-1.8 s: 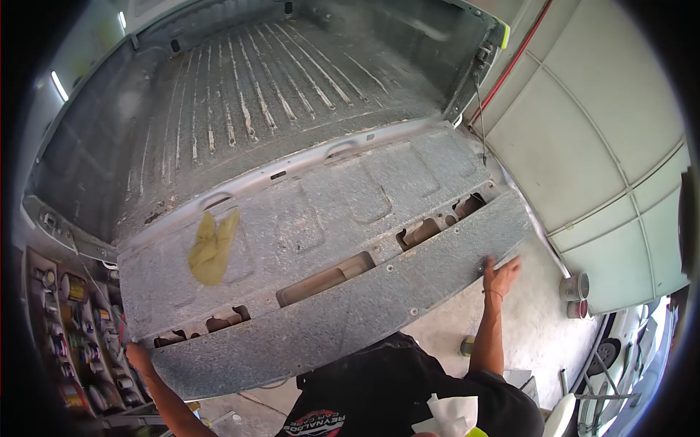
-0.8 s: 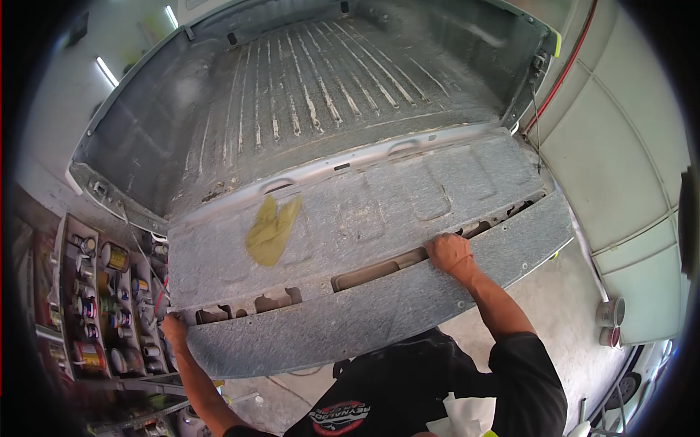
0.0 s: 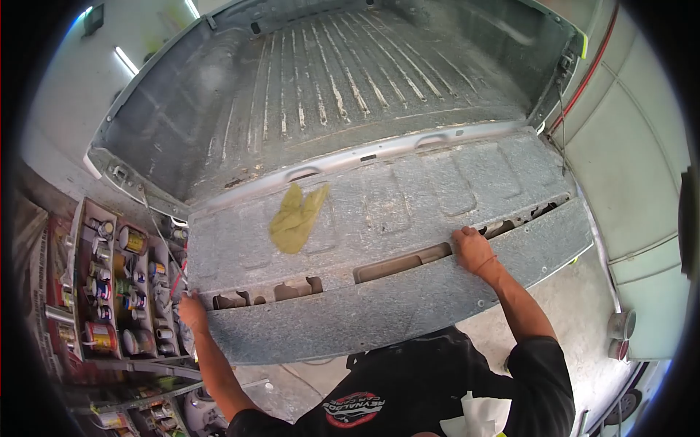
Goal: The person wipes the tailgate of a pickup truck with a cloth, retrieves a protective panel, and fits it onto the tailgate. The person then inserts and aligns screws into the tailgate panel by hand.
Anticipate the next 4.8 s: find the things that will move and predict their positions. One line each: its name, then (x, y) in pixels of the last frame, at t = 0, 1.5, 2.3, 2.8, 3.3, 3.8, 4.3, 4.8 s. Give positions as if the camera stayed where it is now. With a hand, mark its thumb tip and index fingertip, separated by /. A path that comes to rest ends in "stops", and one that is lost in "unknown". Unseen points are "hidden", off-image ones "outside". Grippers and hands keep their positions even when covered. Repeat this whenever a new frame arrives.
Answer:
long gray textured tailgate panel: (394, 304) (452, 289) (473, 273) (461, 278) (451, 277) (441, 282) (438, 279) (449, 275)
left hand: (191, 294)/(188, 300) (374, 267)/(366, 254) (525, 223)/(525, 216) (524, 224)/(519, 222) stops
right hand: (454, 246)/(459, 243) (533, 211)/(534, 211) (568, 202)/(574, 201) (568, 197)/(567, 202) (567, 200)/(566, 202) (571, 196)/(570, 197) (566, 200)/(564, 199) (566, 198)/(565, 194)

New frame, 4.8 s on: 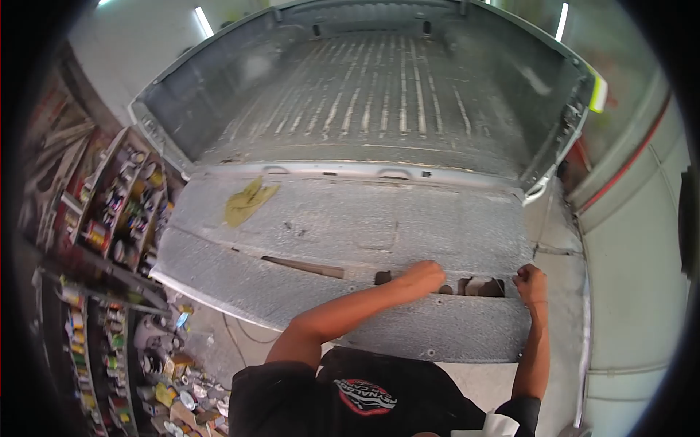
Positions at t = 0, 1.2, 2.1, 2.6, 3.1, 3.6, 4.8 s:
long gray textured tailgate panel: (331, 298) (314, 300) (312, 301) (314, 292) (315, 288) (325, 239) (263, 232)
left hand: (434, 283)/(432, 281) (242, 309)/(227, 307) (264, 303)/(254, 304) (281, 308)/(283, 308) (290, 316)/(298, 318) (297, 263)/(303, 269) (196, 285)/(197, 283)
right hand: (517, 279)/(519, 274) (370, 275)/(381, 271) (394, 274)/(413, 281) (403, 261)/(424, 266) (410, 262)/(431, 268) (418, 217)/(437, 225) (234, 297)/(243, 295)

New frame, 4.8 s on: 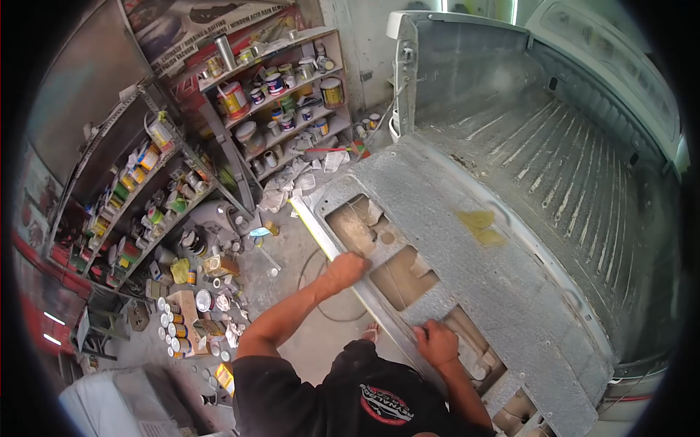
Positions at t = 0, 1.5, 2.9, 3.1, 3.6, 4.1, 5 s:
left hand: (363, 271)/(363, 268) (373, 267)/(368, 259) (378, 266)/(368, 261) (381, 268)/(370, 260) (373, 255)/(377, 253) (507, 258)/(510, 256) (313, 209)/(316, 207)
right hand: (417, 330)/(427, 332) (416, 335)/(420, 330) (417, 333)/(421, 328) (413, 329)/(421, 324) (425, 326)/(428, 320) (512, 274)/(516, 268) outside

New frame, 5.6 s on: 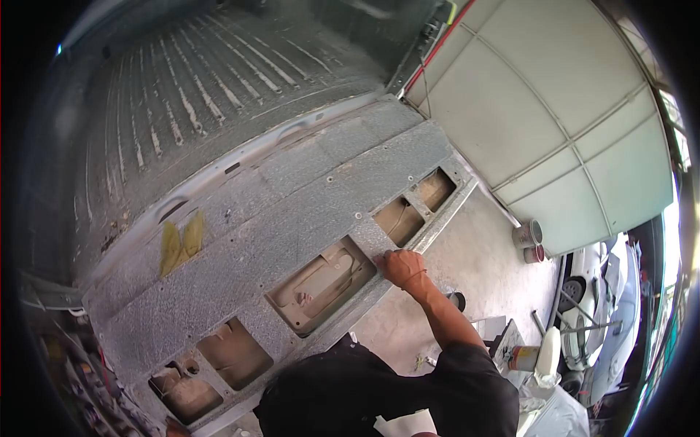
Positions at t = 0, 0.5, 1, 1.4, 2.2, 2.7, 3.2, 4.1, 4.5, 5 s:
left hand: (182, 425)/(174, 423) (192, 430)/(175, 421) (174, 427)/(172, 432) (176, 428)/(177, 429) (230, 218)/(221, 215) (422, 219)/(422, 210) (430, 217)/(431, 214) stops
right hand: (378, 260)/(392, 266) (381, 263)/(387, 260) (383, 261)/(385, 260) (384, 260)/(382, 260) (271, 213)/(266, 207) (470, 179)/(473, 186) (458, 178)/(462, 183) stops

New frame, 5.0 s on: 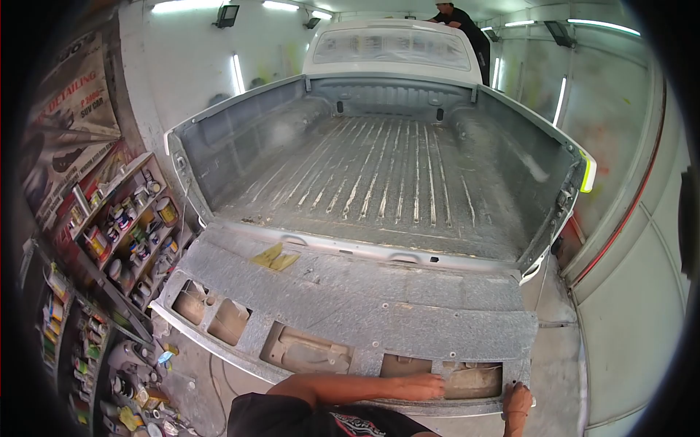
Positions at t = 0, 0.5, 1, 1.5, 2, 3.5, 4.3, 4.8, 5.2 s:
long gray textured tailgate panel: (337, 309) (337, 309) (337, 309) (316, 312) (291, 325) (340, 368) (329, 357) (364, 363) (422, 367)
small dark screw: hidden hidden hidden hidden hidden (356, 289) (361, 286) (465, 336) (545, 366)
left hand: (437, 400)/(438, 394) (384, 315)/(387, 310) (324, 273)/(319, 261) (229, 294)/(230, 299) (198, 305)/(202, 315) (226, 334)/(207, 321) (378, 396)/(381, 360) (426, 394)/(436, 357) (488, 399)/(503, 358)
right hand: (510, 389)/(514, 391) (518, 381)/(520, 375) (381, 288)/(381, 282) (418, 307)/(432, 309) (412, 327)/(431, 330) (487, 379)/(500, 367) (360, 296)/(360, 293) (488, 335)/(489, 328) (544, 370)/(545, 367)

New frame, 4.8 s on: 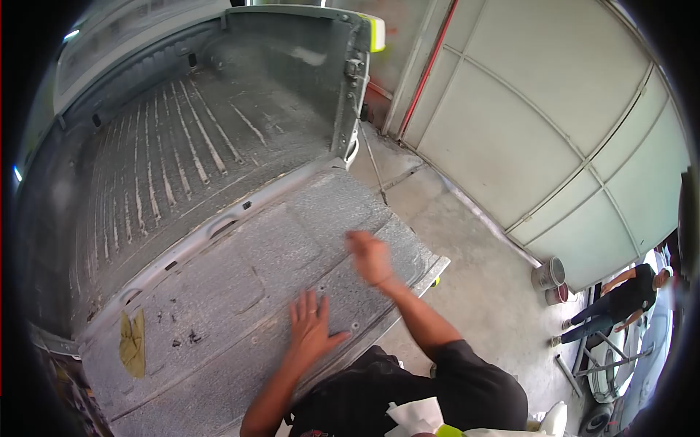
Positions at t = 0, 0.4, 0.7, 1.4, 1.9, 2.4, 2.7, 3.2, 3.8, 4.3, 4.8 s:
long gray textured tailgate panel: (273, 355) (325, 310) (336, 308) (327, 303) (316, 314) stops
small dark screw: (331, 256) (430, 227) (410, 224) (393, 220) (392, 223) (393, 220) hidden hidden hidden hidden hidden
left hand: (348, 336)/(322, 298) (404, 292)/(383, 248) (409, 297)/(386, 251) (402, 287)/(384, 243) (402, 286)/(379, 243) stops
right hand: (351, 245)/(348, 238) (433, 232)/(431, 228) (416, 229)/(414, 225) (403, 223)/(400, 220) (400, 227)/(395, 224) (402, 228)/(396, 225) (396, 232)/(397, 228) (400, 233)/(396, 227) (399, 230)/(398, 228) (397, 229)/(401, 224) (394, 227)/(395, 225)

